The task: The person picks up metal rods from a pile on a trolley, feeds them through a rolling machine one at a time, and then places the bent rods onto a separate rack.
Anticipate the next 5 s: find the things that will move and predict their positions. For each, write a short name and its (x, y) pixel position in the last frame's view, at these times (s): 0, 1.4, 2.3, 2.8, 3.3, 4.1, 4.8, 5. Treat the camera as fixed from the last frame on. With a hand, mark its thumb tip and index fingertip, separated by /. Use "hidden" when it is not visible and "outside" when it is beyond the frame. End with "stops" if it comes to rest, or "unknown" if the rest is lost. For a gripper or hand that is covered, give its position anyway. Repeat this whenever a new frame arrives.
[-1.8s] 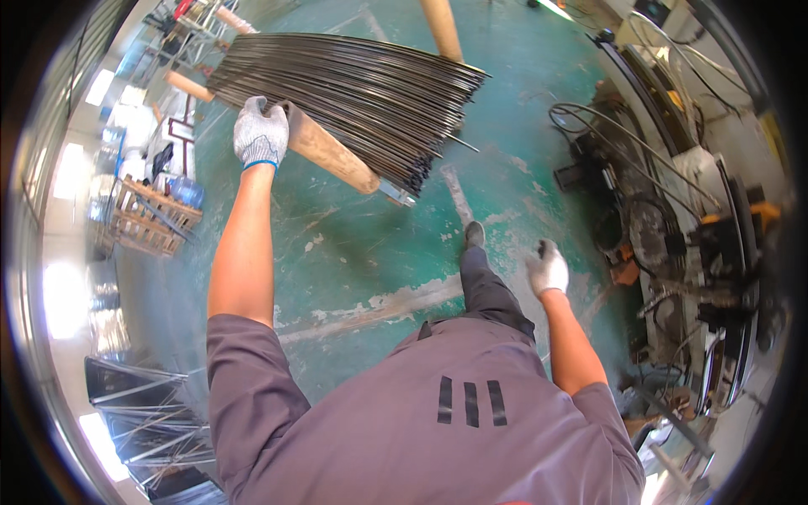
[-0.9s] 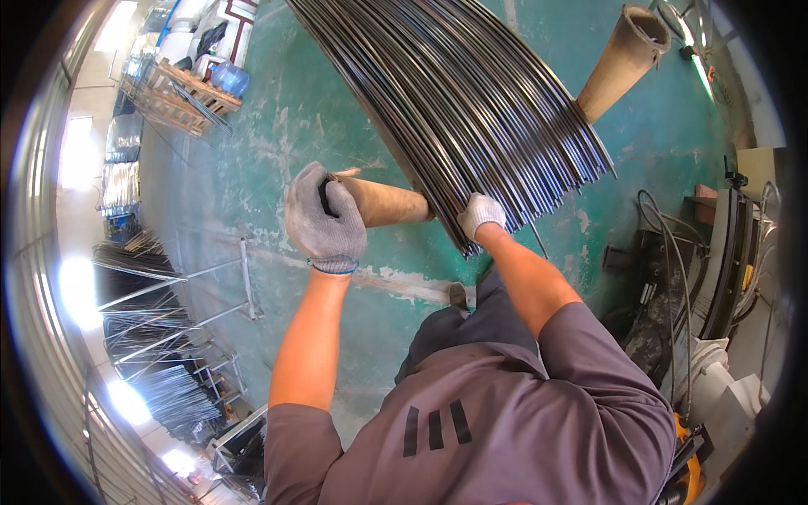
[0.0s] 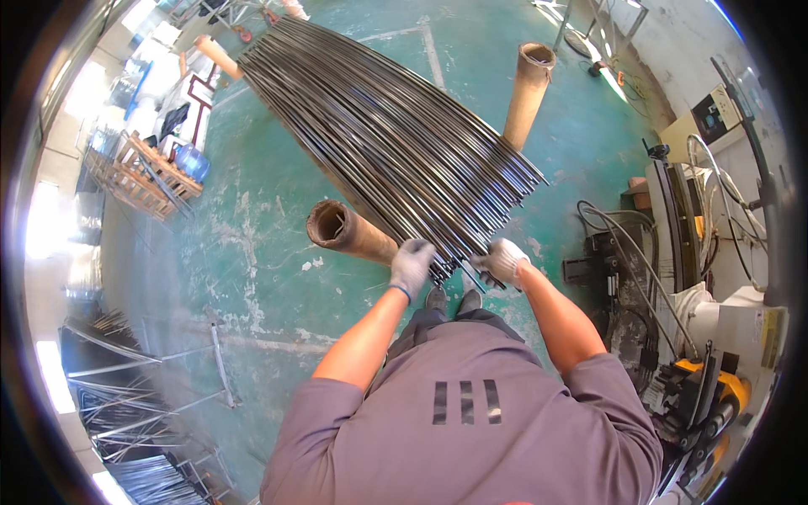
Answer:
bundle of metal rods: hidden (524, 340) (683, 405) (697, 400) (687, 406) (689, 397) (695, 387) (693, 381)
left hand: (430, 247)/(428, 244) (485, 224)/(491, 229) (716, 240)/(714, 242) (716, 253)/(715, 263) (716, 239)/(717, 251) (720, 281)/(719, 287) (693, 158)/(699, 172) (673, 113)/(679, 125)
right hand: (474, 261)/(482, 268) (579, 458)/(582, 455) (657, 468)/(654, 465) (681, 430)/(681, 428) (676, 430)/(675, 424) (636, 445)/(632, 437) (577, 430)/(570, 429) (567, 428)/(561, 425)

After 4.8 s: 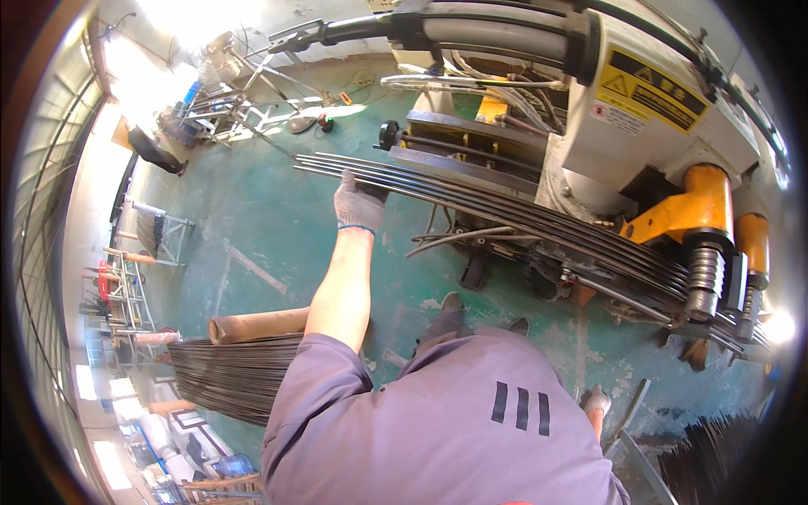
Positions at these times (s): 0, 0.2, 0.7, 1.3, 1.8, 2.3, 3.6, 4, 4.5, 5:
bundle of metal rods: (638, 261) (630, 257) (630, 261) (650, 268) (669, 304) (659, 327) (679, 276) (676, 270) (673, 256) (665, 246)
left hand: (343, 172)/(364, 163) (303, 165)/(319, 158) (316, 159)/(329, 153) (315, 162)/(327, 153) (339, 187)/(360, 178) (508, 224)/(518, 225) (501, 193)/(519, 176) (568, 41)/(556, 27) unknown
right hand: (599, 383)/(591, 389) (587, 392)/(581, 395) (572, 375)/(567, 379) (563, 369)/(559, 373) (581, 364)/(579, 370) (610, 349)/(607, 349) (716, 314)/(712, 302) (715, 305)/(709, 298) (727, 289)/(727, 282) (724, 280)/(727, 275)

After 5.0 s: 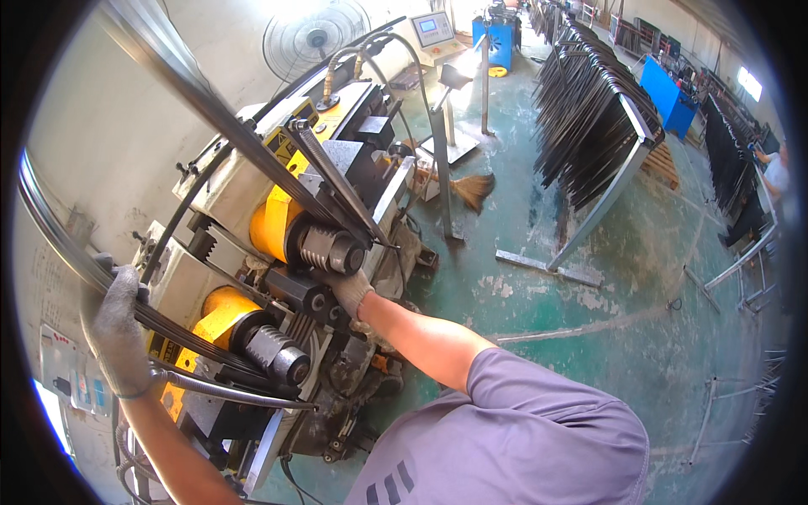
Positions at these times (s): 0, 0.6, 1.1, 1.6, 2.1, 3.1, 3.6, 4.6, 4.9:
bundle of metal rods: (300, 331) (298, 329) (299, 330) (311, 327) (321, 333) (324, 337) (519, 307) (596, 111) hidden
left hand: (123, 272)/(117, 258) (122, 271)/(116, 259) (123, 273)/(117, 261) (127, 302)/(123, 284) (127, 313)/(119, 292) (115, 329)/(105, 318) (371, 444)/(363, 427) (591, 236)/(583, 237) (590, 270)/(583, 270)
right hand: (314, 274)/(319, 258) (314, 273)/(317, 258) (313, 274)/(317, 259) (325, 282)/(322, 273) (328, 282)/(327, 272) (330, 293)/(324, 286) (544, 251)/(544, 249) (621, 88)/(615, 81) (604, 119)/(600, 114)

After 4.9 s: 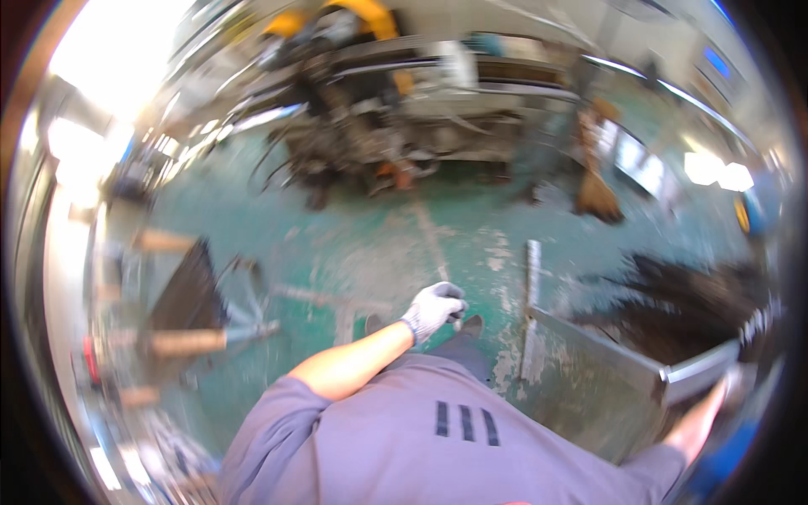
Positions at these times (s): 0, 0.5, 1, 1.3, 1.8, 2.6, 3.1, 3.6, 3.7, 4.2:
bundle of metal rods: hidden hidden hidden hidden hidden hidden (204, 310) (221, 253) (227, 221) (225, 143)
left hand: (460, 302)/(463, 295) (233, 313)/(233, 308) (145, 340)/(141, 341) (150, 333)/(150, 336) (148, 336)/(145, 334) (178, 306)/(177, 305) (191, 308)/(192, 307) (164, 262)/(164, 259) (173, 230)/(174, 226) (162, 164)/(166, 159)
right hand: (705, 331)/(711, 325) (470, 315)/(477, 312) (248, 282)/(244, 267) (210, 300)/(204, 282) (212, 303)/(213, 295) (208, 294)/(217, 281) (250, 278)/(253, 271) (376, 197)/(381, 193) (339, 189)/(341, 185) (318, 116)/(324, 115)

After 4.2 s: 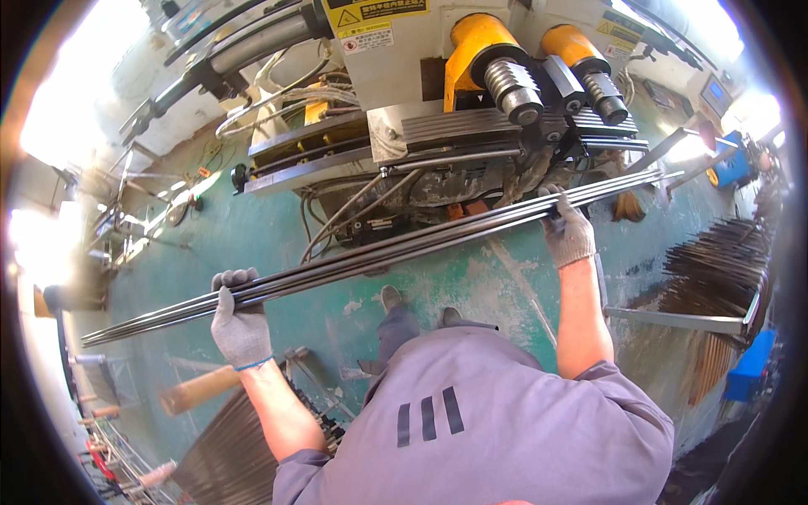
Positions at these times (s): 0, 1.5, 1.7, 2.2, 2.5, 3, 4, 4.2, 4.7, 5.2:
bundle of metal rods: (429, 237) (483, 134) (486, 136) (513, 139) (482, 143) (439, 128) (431, 123) (444, 127) (515, 130) (531, 114)
left hand: (222, 291)/(223, 277) (289, 157)/(301, 152) (313, 148)/(326, 141) (339, 142)/(355, 138) (302, 155)/(313, 146) (300, 153)/(314, 143) (177, 219)/(187, 210) (183, 211)/(196, 203) (179, 208)/(188, 209) (243, 244)/(257, 236)
right hand: (564, 194)/(556, 189) (537, 140)/(530, 145) (540, 144)/(531, 149) (530, 184)/(524, 189) (523, 199)/(518, 204) (511, 211)/(510, 216) (491, 268)/(489, 272) (483, 276)/(482, 281) (486, 282)/(486, 288) (507, 252)/(508, 259)

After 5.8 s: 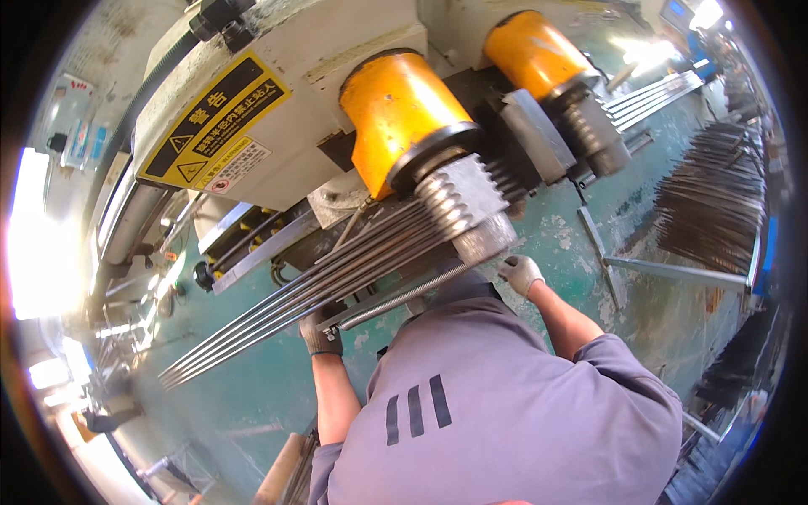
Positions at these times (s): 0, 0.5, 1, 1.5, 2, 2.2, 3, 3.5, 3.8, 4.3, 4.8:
left hand: (329, 298)/(328, 293) (361, 316)/(369, 312) (336, 325)/(346, 312) (120, 386)/(115, 306) unknown
right hand: (498, 263)/(501, 270) outside/(447, 476) (491, 396)/(490, 391) (554, 150)/(541, 139) (532, 122)/(534, 105) (531, 119)/(533, 104) (536, 124)/(533, 110) (535, 124)/(535, 110) (535, 124)/(535, 112) (516, 147)/(511, 131) (512, 143)/(512, 131)

